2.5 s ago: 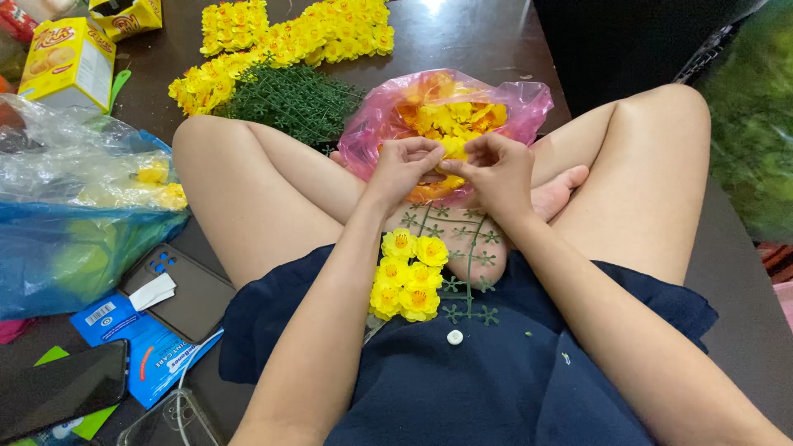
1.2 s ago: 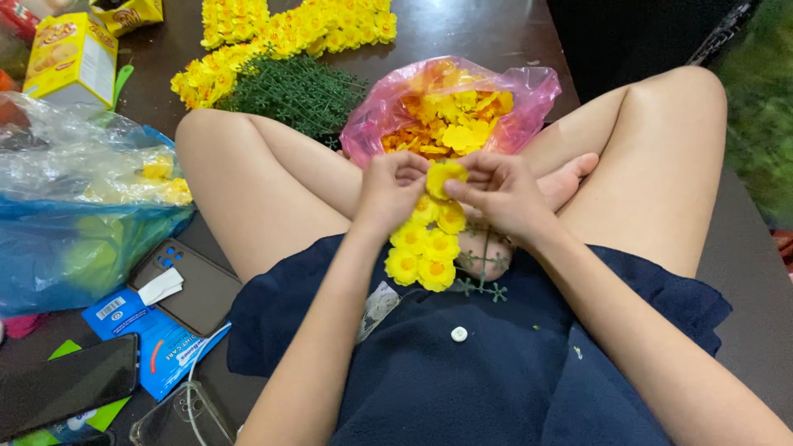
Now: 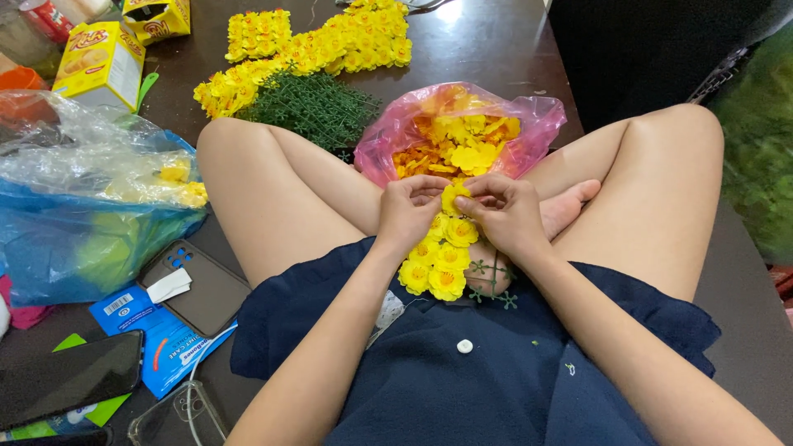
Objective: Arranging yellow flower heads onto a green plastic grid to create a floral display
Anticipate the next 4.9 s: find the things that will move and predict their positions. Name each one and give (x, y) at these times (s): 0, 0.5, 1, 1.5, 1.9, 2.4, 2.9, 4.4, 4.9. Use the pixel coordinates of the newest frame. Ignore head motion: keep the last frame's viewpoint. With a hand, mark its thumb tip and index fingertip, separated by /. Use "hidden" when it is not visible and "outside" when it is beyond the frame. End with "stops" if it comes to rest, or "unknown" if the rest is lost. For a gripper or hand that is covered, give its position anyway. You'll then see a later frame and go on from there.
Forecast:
green plastic grid with yellow flowers: (456, 251) (453, 252) (450, 249) (444, 249) (456, 274) (450, 266) stops
yellow flower head: (456, 196) (450, 197) (441, 192) (435, 192) (418, 221) (403, 229) stops
left hand: (442, 198)/(448, 179) (441, 194)/(444, 178) (432, 187)/(436, 177) (429, 187)/(431, 181) (389, 185)/(388, 167) (391, 196)/(399, 194) (391, 196)/(399, 189) (394, 200)/(405, 192) (394, 201)/(405, 193)
right hand: (456, 202)/(464, 191) (448, 197)/(454, 189) (441, 193)/(447, 184) (435, 191)/(443, 182) (416, 223)/(421, 207) (451, 180)/(453, 175) (422, 175)/(422, 162) (403, 189)/(405, 183) (408, 176)/(407, 164)

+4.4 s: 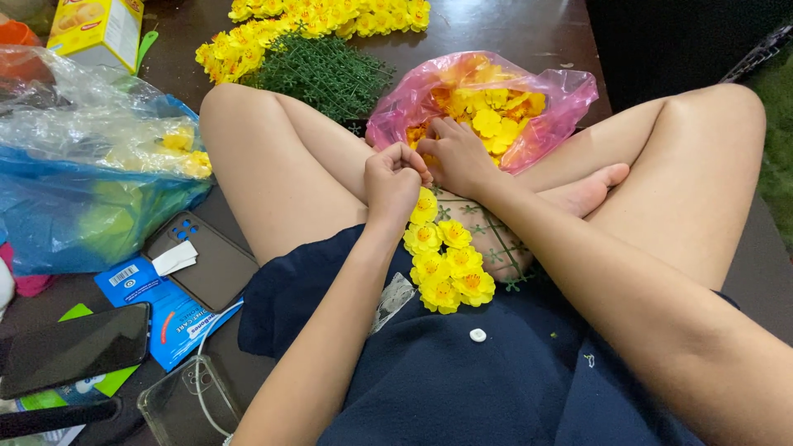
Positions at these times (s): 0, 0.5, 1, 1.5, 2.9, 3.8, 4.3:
yellow flower head: hidden hidden hidden hidden (448, 137) (466, 144) (469, 147)
left hand: (414, 176)/(426, 168) (413, 176)/(426, 168) (412, 177)/(425, 167) (416, 176)/(431, 168) (447, 131)/(442, 125) (459, 140)/(459, 128) (466, 141)/(468, 132)
right hand: (421, 164)/(424, 158) (427, 151)/(428, 137) (450, 130)/(458, 138) (458, 129)/(446, 107) (481, 121)/(481, 111) (473, 148)/(480, 130) (467, 158)/(476, 141)

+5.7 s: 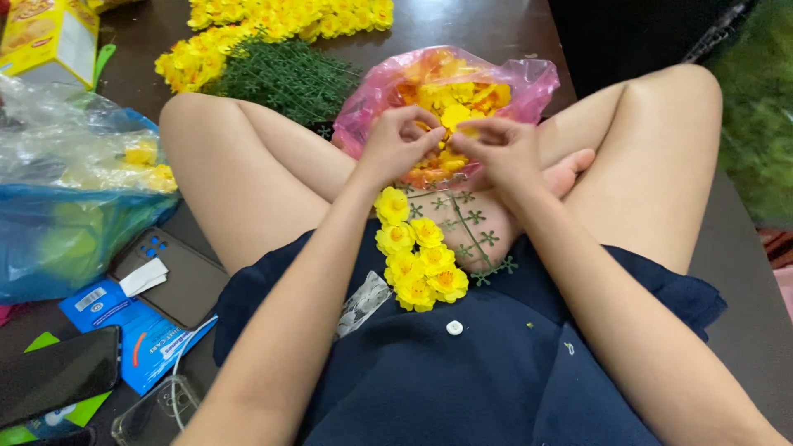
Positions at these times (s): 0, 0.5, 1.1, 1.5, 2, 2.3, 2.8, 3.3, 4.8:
yellow flower head: (447, 135) (510, 120) (442, 138) (439, 126) (435, 135) (442, 133) (445, 136) (452, 132) (503, 118)
left hand: (441, 132)/(440, 122) (454, 125)/(468, 108) (431, 128)/(432, 128) (429, 115)/(432, 133) (428, 122)/(422, 120) (432, 121)/(437, 123) (444, 122)/(446, 119) (450, 129)/(452, 123) (456, 161)/(453, 150)
right hand: (445, 134)/(456, 122) (502, 118)/(506, 113) (449, 141)/(466, 118) (451, 153)/(470, 119) (439, 140)/(444, 124) (442, 144)/(456, 129) (442, 146)/(449, 132) (451, 138)/(458, 134) (488, 110)/(495, 105)

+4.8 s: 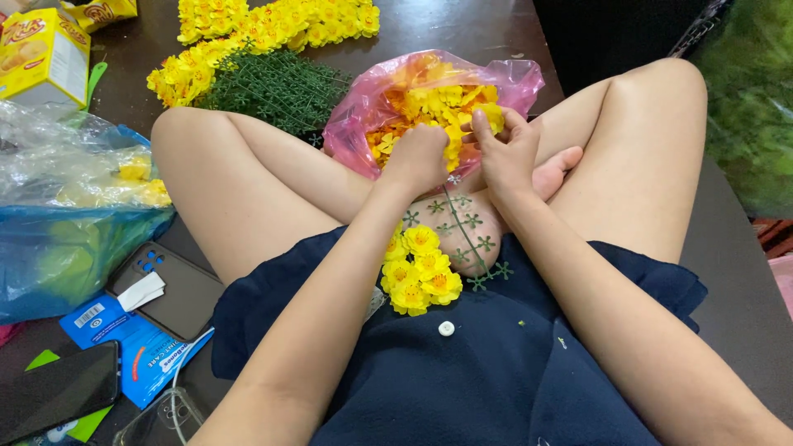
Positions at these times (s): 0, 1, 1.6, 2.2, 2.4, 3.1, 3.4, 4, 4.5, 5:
yellow flower head: (487, 118) (463, 124) (455, 129) (444, 133) (439, 132) (425, 130) (427, 134) (431, 131) stops
left hand: (444, 162)/(441, 151) (450, 127)/(432, 127) (441, 140)/(433, 126) (426, 131)/(422, 125) (419, 128)/(417, 123) (412, 118)/(411, 119) (421, 117)/(422, 116) (426, 117)/(428, 116) (425, 114)/(430, 116) (422, 122)/(414, 120)
right hand: (472, 110)/(479, 105) (437, 137)/(464, 105) (465, 125)/(479, 108) (461, 135)/(481, 110) (460, 133)/(469, 108) (432, 137)/(435, 122) (422, 141)/(431, 130) (426, 133)/(436, 128) (431, 128)/(450, 111) (423, 133)/(429, 120)

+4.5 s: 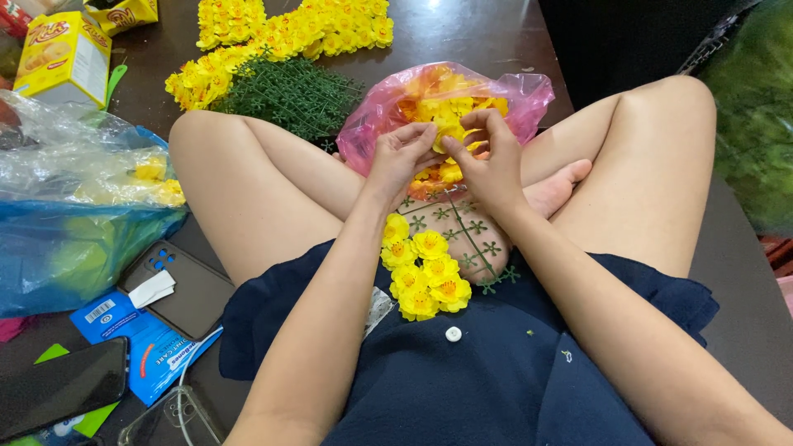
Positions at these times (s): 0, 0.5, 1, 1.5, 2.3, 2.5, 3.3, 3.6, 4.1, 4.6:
green plastic grid with yellow flowers: (446, 253) (446, 253) (441, 249) (446, 239) (449, 237) (449, 236) (450, 236) (453, 239) (457, 237) (460, 236)
yellow flower head: (447, 135) (446, 140) (442, 184) (439, 191) (438, 190) (437, 188) (436, 191) (437, 191) (445, 187) (447, 185)
left hand: (438, 123)/(442, 126) (434, 131)/(425, 129) (416, 217)/(419, 209) (416, 194)/(422, 185) (418, 183)/(427, 169) (419, 181)/(427, 167) (424, 183)/(432, 174) (431, 187)/(438, 177) (440, 178)/(440, 170) (443, 182)/(443, 171)
right hand: (443, 136)/(462, 121) (435, 141)/(441, 129) (430, 190)/(434, 177) (427, 194)/(428, 185) (436, 194)/(448, 186) (438, 190)/(447, 183) (432, 194)/(439, 186) (437, 192)/(445, 185) (445, 186)/(455, 181) (447, 185)/(455, 182)

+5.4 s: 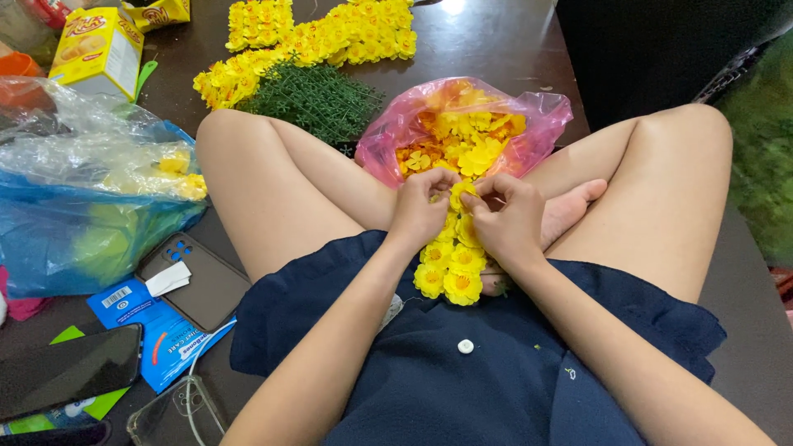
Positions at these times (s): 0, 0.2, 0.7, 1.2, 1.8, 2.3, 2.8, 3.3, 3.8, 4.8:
green plastic grid with yellow flowers: (470, 243) (468, 242) (470, 242) (477, 240) (468, 239) (474, 273) stops
yellow flower head: hidden hidden hidden (441, 199) hidden hidden (443, 226) stops
yellow flower head: (462, 196) (457, 194) (461, 193) (471, 203) (449, 185) (471, 228) stops
left hand: (445, 196)/(462, 182) (442, 190)/(454, 181) (451, 183)/(454, 178) (473, 186)/(442, 177) (449, 175)/(452, 182) (454, 196)/(444, 192) (390, 173)/(392, 141) (392, 185)/(397, 155) (402, 180)/(403, 175) (430, 165)/(426, 170)
right hand: (463, 196)/(474, 193) (456, 191)/(466, 189) (460, 190)/(473, 182) (545, 196)/(547, 193) (544, 196)/(544, 203) (536, 182)/(545, 195) (441, 147)/(428, 146) (435, 157)/(435, 145) (437, 153)/(446, 148) (472, 158)/(480, 143)

